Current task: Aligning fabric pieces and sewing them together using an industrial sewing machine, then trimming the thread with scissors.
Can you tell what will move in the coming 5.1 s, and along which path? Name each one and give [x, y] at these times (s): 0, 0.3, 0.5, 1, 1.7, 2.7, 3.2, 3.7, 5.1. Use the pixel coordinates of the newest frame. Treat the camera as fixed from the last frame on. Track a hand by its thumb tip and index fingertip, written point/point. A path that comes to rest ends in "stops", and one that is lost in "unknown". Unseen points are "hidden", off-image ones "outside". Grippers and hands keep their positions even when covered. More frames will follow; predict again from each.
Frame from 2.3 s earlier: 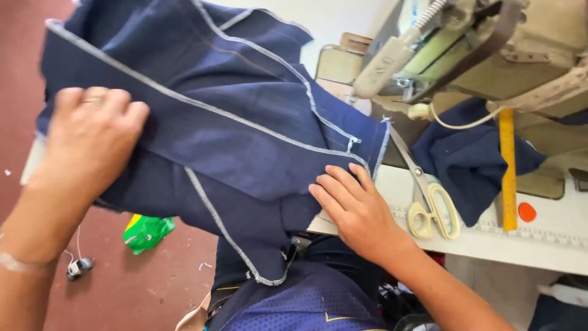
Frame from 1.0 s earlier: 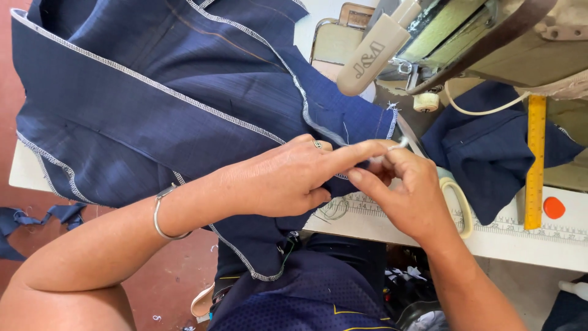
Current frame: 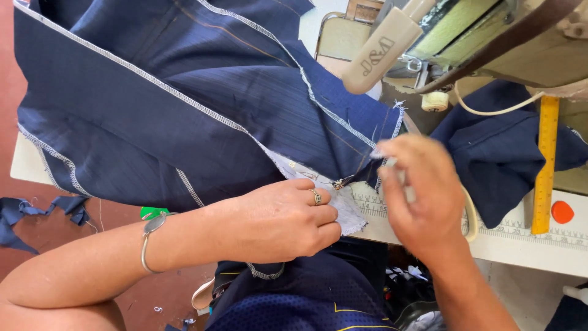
navy garment with white overlocked edges: [193, 115] [192, 116] [190, 112] [185, 110] [183, 107] [182, 106] [181, 106] [179, 109] [194, 104]
left hand: [318, 225]/[308, 234] [335, 214]/[322, 220] [329, 196]/[337, 202] [344, 126]/[338, 133] [352, 150]/[350, 129] [347, 179]/[349, 177] [345, 175]/[348, 170] [349, 209]/[343, 223] [320, 189]/[325, 166]
right hand: [390, 164]/[383, 147] [343, 190]/[330, 181] [351, 182]/[342, 184] [360, 172]/[363, 176] [366, 166]/[366, 169] [363, 175]/[370, 177] [356, 173]/[359, 169] [355, 172]/[355, 153] [358, 191]/[351, 189]

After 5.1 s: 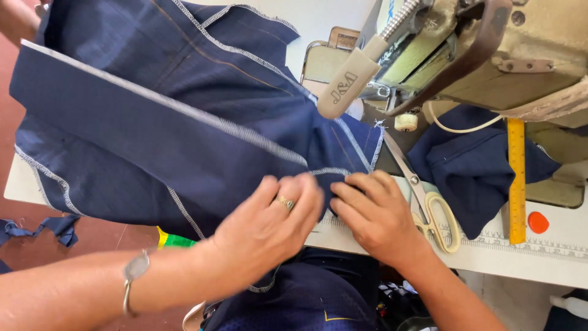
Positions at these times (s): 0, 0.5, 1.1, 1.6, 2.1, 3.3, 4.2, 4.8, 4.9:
navy garment with white overlocked edges: [188, 124] [200, 120] [203, 108] [200, 111] [183, 114] [170, 123] [169, 121] [179, 120] [178, 120]
cream-handled scissors: [419, 190] [419, 190] [419, 190] [419, 190] [412, 187] [326, 188] [318, 181] [410, 224] [422, 221]
left hand: [306, 202]/[311, 181] [354, 167]/[351, 156] [350, 159]/[338, 145] [334, 135]/[327, 138] [305, 128]/[297, 137] [302, 112]/[302, 121] [304, 109]/[282, 110] [346, 127]/[347, 136] [363, 112]/[343, 133]
right hand: [343, 204]/[337, 203] [346, 212]/[337, 206] [366, 197]/[362, 188] [363, 160]/[361, 157] [414, 216]/[420, 196] [341, 220]/[338, 187] [321, 214]/[328, 179] [416, 268]/[413, 223] [427, 261]/[422, 218]

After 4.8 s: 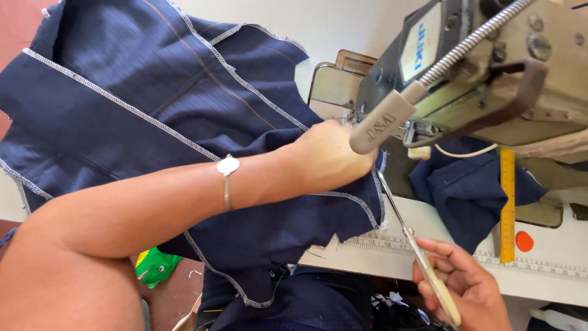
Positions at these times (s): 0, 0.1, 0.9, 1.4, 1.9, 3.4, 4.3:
navy garment with white overlocked edges: [188, 138] [189, 139] [195, 140] [195, 141] [200, 144] [210, 137] [210, 127]
cream-handled scissors: [415, 246] [425, 243] [394, 264] [377, 247] [372, 253] [465, 193] [465, 193]
left hand: [356, 150]/[355, 159] [375, 138]/[354, 157] [342, 165]/[333, 171] [339, 182]/[330, 189] [344, 192]/[338, 205] [348, 168]/[334, 167] [346, 150]/[335, 147]
right hand: [420, 289]/[415, 243] [430, 282]/[423, 239] [417, 313]/[393, 267] [383, 297]/[377, 248] [362, 295]/[371, 249] [376, 210]/[371, 206] [370, 195]/[369, 179]

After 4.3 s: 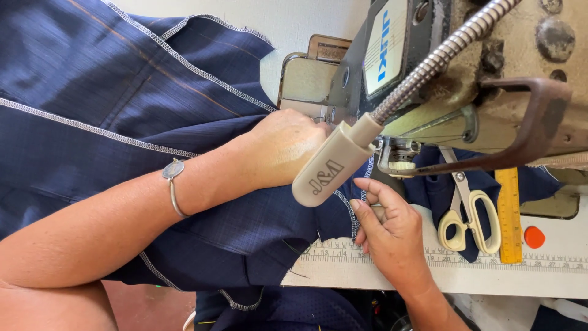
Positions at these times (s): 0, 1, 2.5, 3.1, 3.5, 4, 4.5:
navy garment with white overlocked edges: [165, 143] [169, 153] [162, 166] [129, 163] [132, 160] [131, 157] [128, 153]
left hand: [326, 152]/[315, 149] [327, 156]/[319, 153] [336, 219]/[351, 179] [309, 214]/[321, 169] [314, 208]/[323, 159] [310, 204]/[321, 155] [310, 202]/[307, 161]
right hand: [356, 203]/[355, 183] [361, 198]/[359, 165] [358, 207]/[360, 170] [332, 201]/[336, 172] [338, 191]/[337, 157] [339, 190]/[340, 153] [344, 191]/[340, 147]

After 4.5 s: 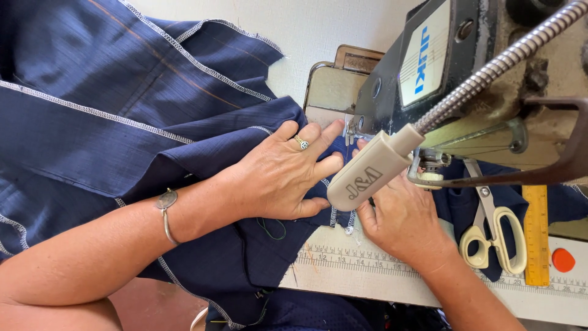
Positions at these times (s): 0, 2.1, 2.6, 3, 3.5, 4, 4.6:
navy garment with white overlocked edges: [156, 147] [157, 151] [158, 151] [158, 152] [161, 149] [162, 148] [167, 162]
left hand: [326, 204]/[325, 163] [339, 206]/[339, 163] [339, 205]/[337, 161] [344, 206]/[343, 150] [344, 208]/[346, 159] [343, 206]/[335, 166] [336, 234]/[322, 208]

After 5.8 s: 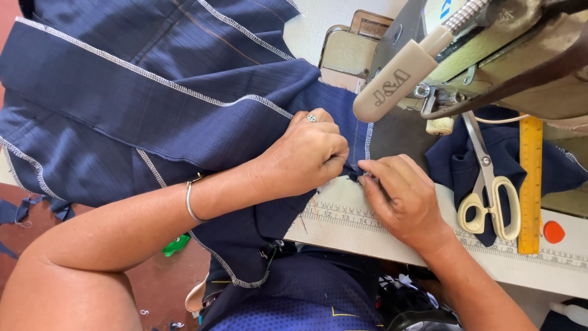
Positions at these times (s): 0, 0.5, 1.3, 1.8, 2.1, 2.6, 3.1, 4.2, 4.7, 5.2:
navy garment with white overlocked edges: [175, 115] [173, 114] [174, 109] [178, 103] [176, 99] [180, 86] [185, 68] [192, 59] [186, 60] [185, 63]
left hand: [341, 156]/[339, 163] [341, 163]/[342, 167] [337, 172]/[343, 168] [339, 171]/[333, 166] [337, 163]/[333, 159] [332, 139]/[339, 136] [340, 121]/[350, 116] [350, 101]/[350, 94] [348, 105]/[350, 94] [339, 99]/[357, 77]
right hand: [364, 175]/[360, 162] [361, 177]/[358, 172] [357, 182]/[355, 173] [355, 186]/[353, 175] [351, 182]/[353, 167] [355, 166]/[357, 154] [358, 142]/[362, 129] unknown

